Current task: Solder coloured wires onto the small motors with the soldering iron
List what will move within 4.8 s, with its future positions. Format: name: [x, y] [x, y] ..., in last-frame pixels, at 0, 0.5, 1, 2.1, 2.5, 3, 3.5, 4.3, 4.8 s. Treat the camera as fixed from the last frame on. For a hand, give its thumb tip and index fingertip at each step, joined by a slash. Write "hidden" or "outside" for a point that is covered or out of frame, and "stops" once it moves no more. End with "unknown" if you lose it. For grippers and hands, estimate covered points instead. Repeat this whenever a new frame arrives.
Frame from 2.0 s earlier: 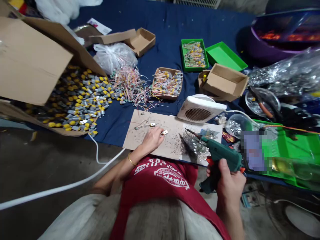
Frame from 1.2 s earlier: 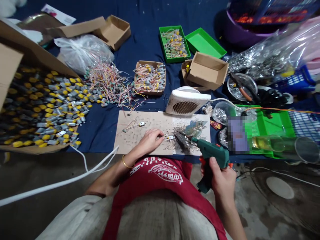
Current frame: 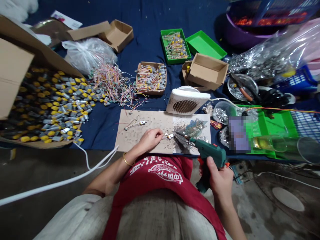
green soldering gun: [209, 152] [211, 150] [212, 148] [201, 139] [200, 138] [200, 137] [200, 137] [206, 141] [227, 158]
left hand: [161, 135]/[163, 136] [163, 131]/[163, 133] [163, 129]/[164, 130] [165, 126]/[165, 129] [165, 126]/[166, 129] [165, 126]/[166, 129] [165, 126]/[166, 129] [165, 127]/[166, 130] [175, 133]/[174, 137]
right hand: [206, 157]/[203, 161] [208, 155]/[204, 162] [209, 153]/[204, 159] [202, 138]/[194, 149] [201, 138]/[194, 148] [199, 138]/[193, 148] [199, 137]/[193, 146] [207, 139]/[200, 148] [222, 160]/[216, 166]

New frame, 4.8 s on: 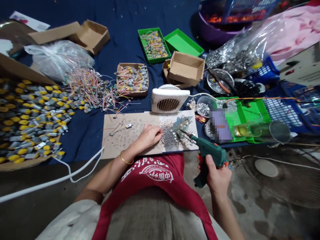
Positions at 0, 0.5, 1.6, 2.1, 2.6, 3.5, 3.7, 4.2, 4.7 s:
green soldering gun: [210, 150] [201, 151] [223, 149] [230, 153] [211, 142] [195, 144] [194, 143] stops
left hand: [161, 133]/[162, 136] [168, 132]/[167, 135] [173, 130]/[172, 131] [171, 123]/[170, 127] [148, 125]/[149, 126] [163, 128]/[163, 131] stops
right hand: [205, 153]/[202, 160] [198, 155]/[195, 163] [216, 151]/[212, 157] [223, 154]/[220, 156] [207, 145]/[205, 151] [191, 149]/[191, 158] [189, 149]/[190, 157] stops

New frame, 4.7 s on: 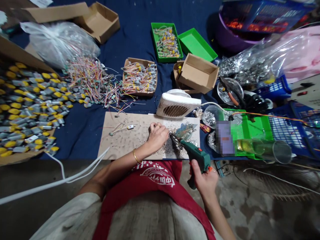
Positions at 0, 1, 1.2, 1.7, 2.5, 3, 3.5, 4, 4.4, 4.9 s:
green soldering gun: [197, 153] [197, 152] [197, 152] [196, 152] [194, 150] [194, 151] [194, 152] [200, 155] [204, 155] [205, 155]
right hand: [192, 160]/[193, 169] [193, 158]/[193, 168] [193, 158]/[193, 169] [193, 156]/[193, 168] [189, 155]/[189, 160] [190, 157]/[191, 167] [190, 158]/[192, 171] [195, 160]/[195, 172] [199, 161]/[198, 172] [200, 162]/[199, 172]

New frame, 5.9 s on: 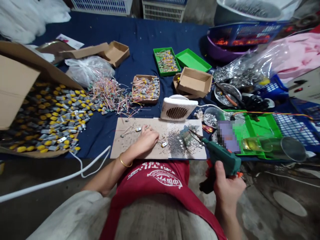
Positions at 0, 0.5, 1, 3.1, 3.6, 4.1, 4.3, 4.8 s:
green soldering gun: [222, 156] [211, 152] [208, 150] [202, 144] [198, 142] [195, 144] [198, 147] [196, 152]
small wired motor with yellow cap: [138, 129] [138, 129] [138, 129] [149, 140] [152, 144] [152, 144] [152, 144] [154, 133]
left hand: [158, 138]/[157, 142] [156, 148]/[156, 153] [153, 147]/[154, 151] [148, 140]/[147, 136] [127, 144]/[129, 143] [138, 144]/[139, 144] [142, 147]/[143, 149] [158, 144]/[158, 146]
right hand: [215, 159]/[212, 170] [205, 156]/[205, 165] [202, 152]/[202, 164] [196, 150]/[197, 157] [195, 149]/[196, 149] [191, 151]/[192, 153] [193, 153]/[194, 156] unknown

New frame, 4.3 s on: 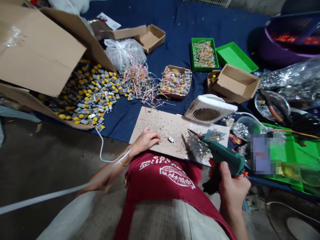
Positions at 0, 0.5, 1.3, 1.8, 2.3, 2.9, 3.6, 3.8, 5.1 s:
green soldering gun: [225, 156] [220, 160] [212, 165] [211, 165] [210, 164] [210, 164] [214, 168] [223, 172] [233, 169]
small wired motor with yellow cap: [171, 139] [175, 129] [175, 129] [175, 129] [175, 130] [175, 129] [174, 130] [175, 130] [187, 132]
left hand: [161, 140]/[161, 142] [176, 140]/[176, 143] [175, 141]/[174, 145] [175, 141]/[174, 144] [175, 141]/[174, 144] [175, 141]/[174, 144] [174, 140]/[172, 143] [174, 136]/[174, 139] [196, 140]/[195, 143]

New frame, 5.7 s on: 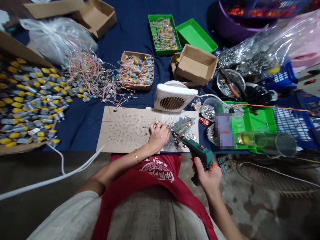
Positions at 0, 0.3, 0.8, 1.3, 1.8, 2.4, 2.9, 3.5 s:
right hand: [195, 157]/[195, 167] [195, 156]/[196, 167] [194, 156]/[193, 160] [192, 155]/[192, 157] [195, 155]/[197, 166] stops

